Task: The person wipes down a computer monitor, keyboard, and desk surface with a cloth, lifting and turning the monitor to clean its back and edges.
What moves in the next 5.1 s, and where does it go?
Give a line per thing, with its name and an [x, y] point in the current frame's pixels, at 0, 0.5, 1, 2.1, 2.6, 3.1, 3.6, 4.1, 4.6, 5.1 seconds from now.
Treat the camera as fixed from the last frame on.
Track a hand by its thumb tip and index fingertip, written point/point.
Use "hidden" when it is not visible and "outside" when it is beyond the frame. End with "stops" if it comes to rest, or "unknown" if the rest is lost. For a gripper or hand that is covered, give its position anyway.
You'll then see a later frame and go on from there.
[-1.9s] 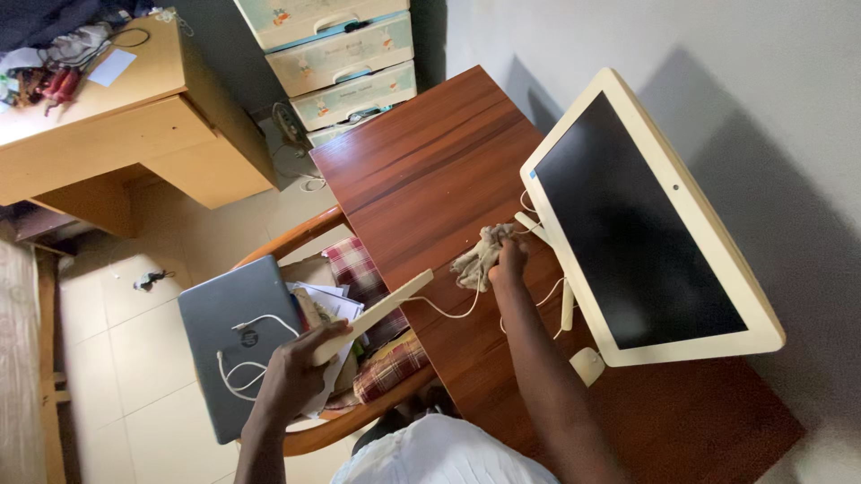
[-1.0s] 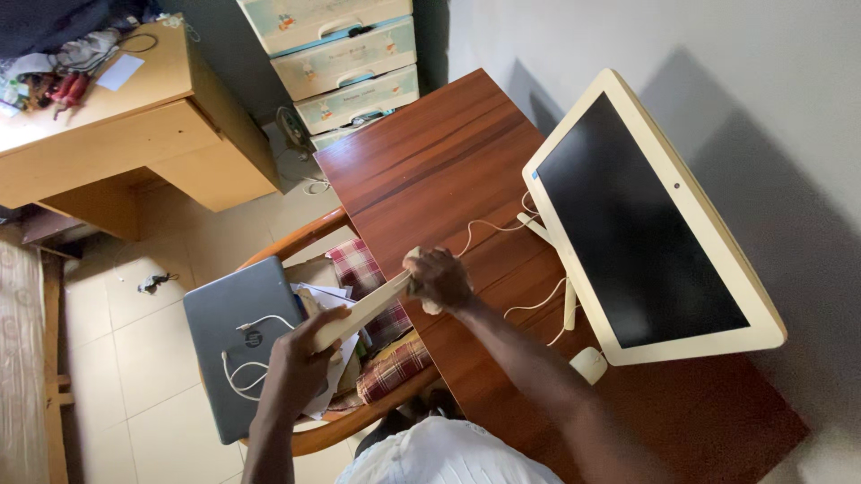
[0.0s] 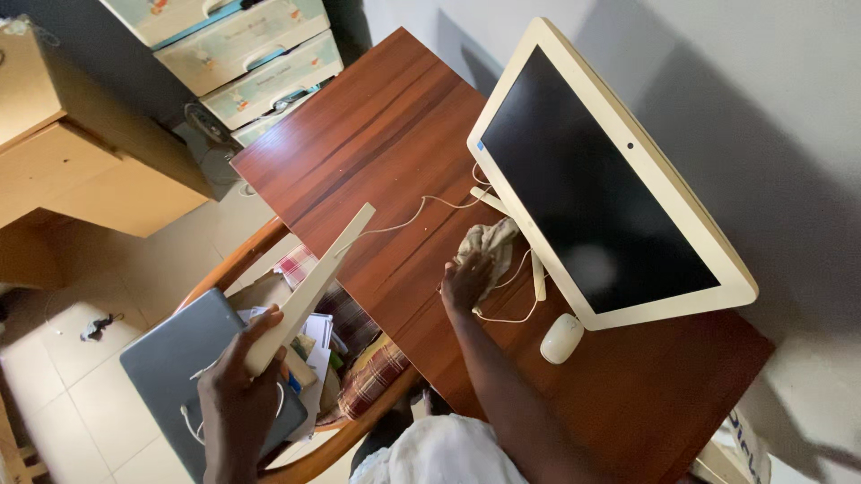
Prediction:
white wired keyboard: [311, 289] [301, 280] [336, 246] [352, 237] [347, 222] [382, 228] [395, 255] [428, 290] stops
beige cleaning cloth: [486, 250] [495, 233] [444, 265] [429, 319] [321, 238] [354, 243] [447, 316] [516, 352] [576, 335] [603, 355]
left hand: [282, 350]/[273, 316] [271, 331]/[263, 295] [301, 300]/[299, 262] [300, 286]/[298, 255] [270, 287]/[283, 242] [319, 285]/[334, 253] [376, 312]/[401, 285] [470, 370]/[483, 347] [537, 372]/[530, 352] [593, 331]/[591, 311]
right hand: [457, 262]/[475, 247] [475, 240]/[490, 218] [452, 267]/[454, 261] [402, 318]/[419, 302] [349, 254]/[346, 247] [376, 267]/[374, 259] [449, 311]/[447, 300] [529, 349]/[529, 340] [592, 333]/[588, 321] [615, 313]/[616, 307]

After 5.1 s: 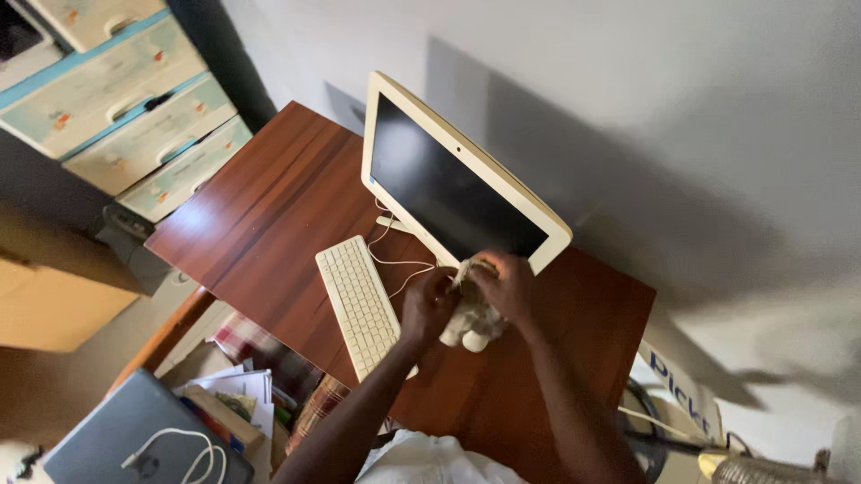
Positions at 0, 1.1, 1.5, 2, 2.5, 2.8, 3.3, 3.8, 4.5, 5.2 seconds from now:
beige cleaning cloth: [471, 304] [428, 231] [498, 238] [445, 167] [381, 110] [398, 130] [476, 196] [485, 210] [393, 120] [394, 119]
left hand: [460, 287]/[457, 272] [463, 239]/[462, 229] [548, 229]/[549, 241] [493, 149]/[494, 157] [417, 90]/[417, 94] [434, 102]/[442, 114] [530, 188]/[527, 183] [537, 209]/[540, 215] [423, 93]/[429, 100] [428, 92]/[436, 108]
right hand: [469, 267]/[472, 264] [538, 249]/[527, 247] [558, 159]/[525, 175] [533, 172]/[537, 187] [510, 186]/[521, 166] [509, 175]/[520, 164] [548, 151]/[532, 143] [546, 152]/[521, 153] [529, 168]/[525, 159] [486, 170]/[485, 130]

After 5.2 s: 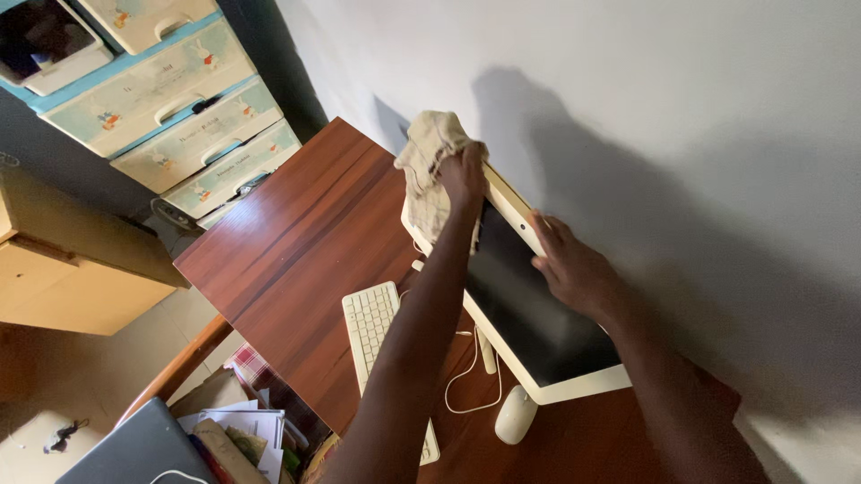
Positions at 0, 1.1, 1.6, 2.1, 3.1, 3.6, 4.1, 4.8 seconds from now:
beige cleaning cloth: [430, 169] [408, 242] [432, 171] [408, 168] [442, 202] [461, 234] [441, 206] [473, 243]
left hand: [473, 144]/[481, 159] [436, 215]/[422, 211] [471, 165]/[472, 166] [409, 160]/[421, 169] [485, 214]/[485, 218] [524, 259]/[521, 257] [484, 206]/[480, 205] [521, 247]/[523, 253]
right hand: [533, 262]/[539, 210] [512, 232]/[513, 181] [511, 231]/[511, 181] [508, 234]/[510, 182] [504, 233]/[509, 180] stops

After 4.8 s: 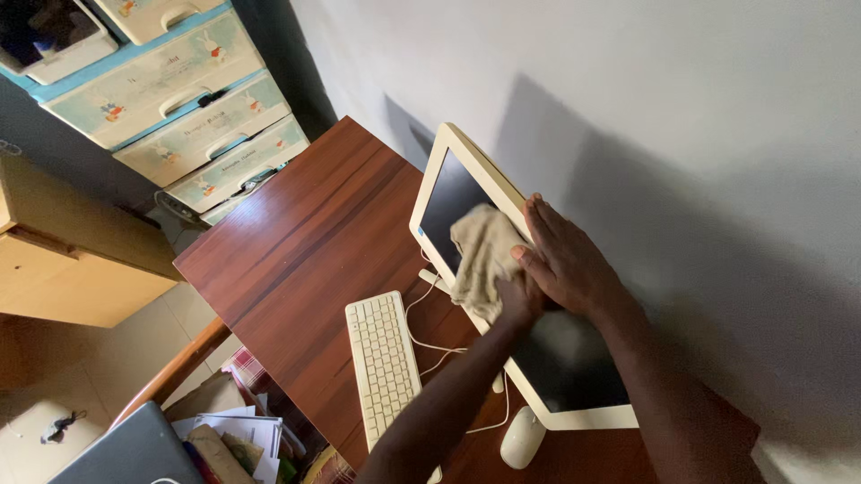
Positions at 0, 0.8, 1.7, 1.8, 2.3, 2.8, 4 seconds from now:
beige cleaning cloth: [484, 258] [433, 213] [437, 209] [431, 222] [421, 255] [470, 227] [466, 276]
left hand: [535, 265]/[536, 270] [475, 217]/[478, 221] [476, 204]/[473, 192] [463, 216]/[460, 209] [447, 246]/[444, 240] [518, 247]/[516, 239] [498, 278]/[503, 284]

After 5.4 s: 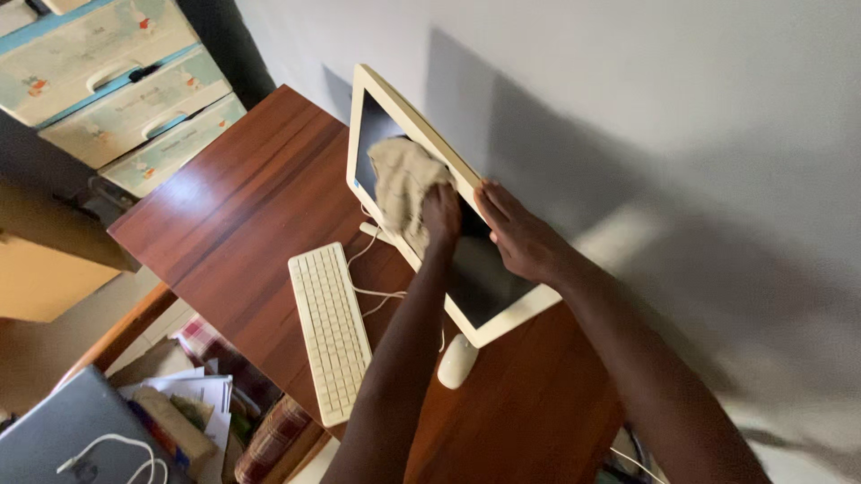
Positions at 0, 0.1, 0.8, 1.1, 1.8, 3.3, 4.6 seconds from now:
beige cleaning cloth: [405, 187] [398, 195] [416, 207] [427, 258] [411, 253] [414, 276] [417, 285]
left hand: [450, 193]/[450, 195] [447, 195]/[447, 197] [459, 208]/[453, 204] [474, 258]/[472, 259] [454, 252]/[457, 254] [437, 267]/[437, 266] [452, 282]/[453, 281]

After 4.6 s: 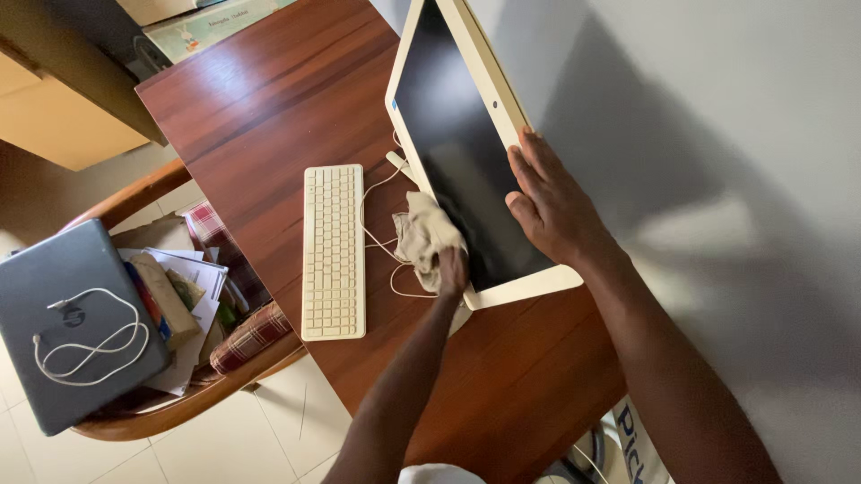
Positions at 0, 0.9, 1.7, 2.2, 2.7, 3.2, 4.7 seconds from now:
beige cleaning cloth: [425, 238] [444, 211] [469, 240] [450, 218] [479, 233] [463, 225] [504, 276]
left hand: [461, 244]/[463, 243] [483, 229]/[482, 230] [504, 254]/[499, 246] [490, 227]/[488, 226] [513, 257]/[509, 246] [508, 259]/[506, 246] [549, 303]/[551, 291]
right hand: [513, 193]/[519, 147] [515, 193]/[521, 146] [515, 194]/[523, 145] [516, 195]/[524, 148] [519, 189]/[523, 141] [526, 185]/[530, 135] [538, 170]/[554, 115]

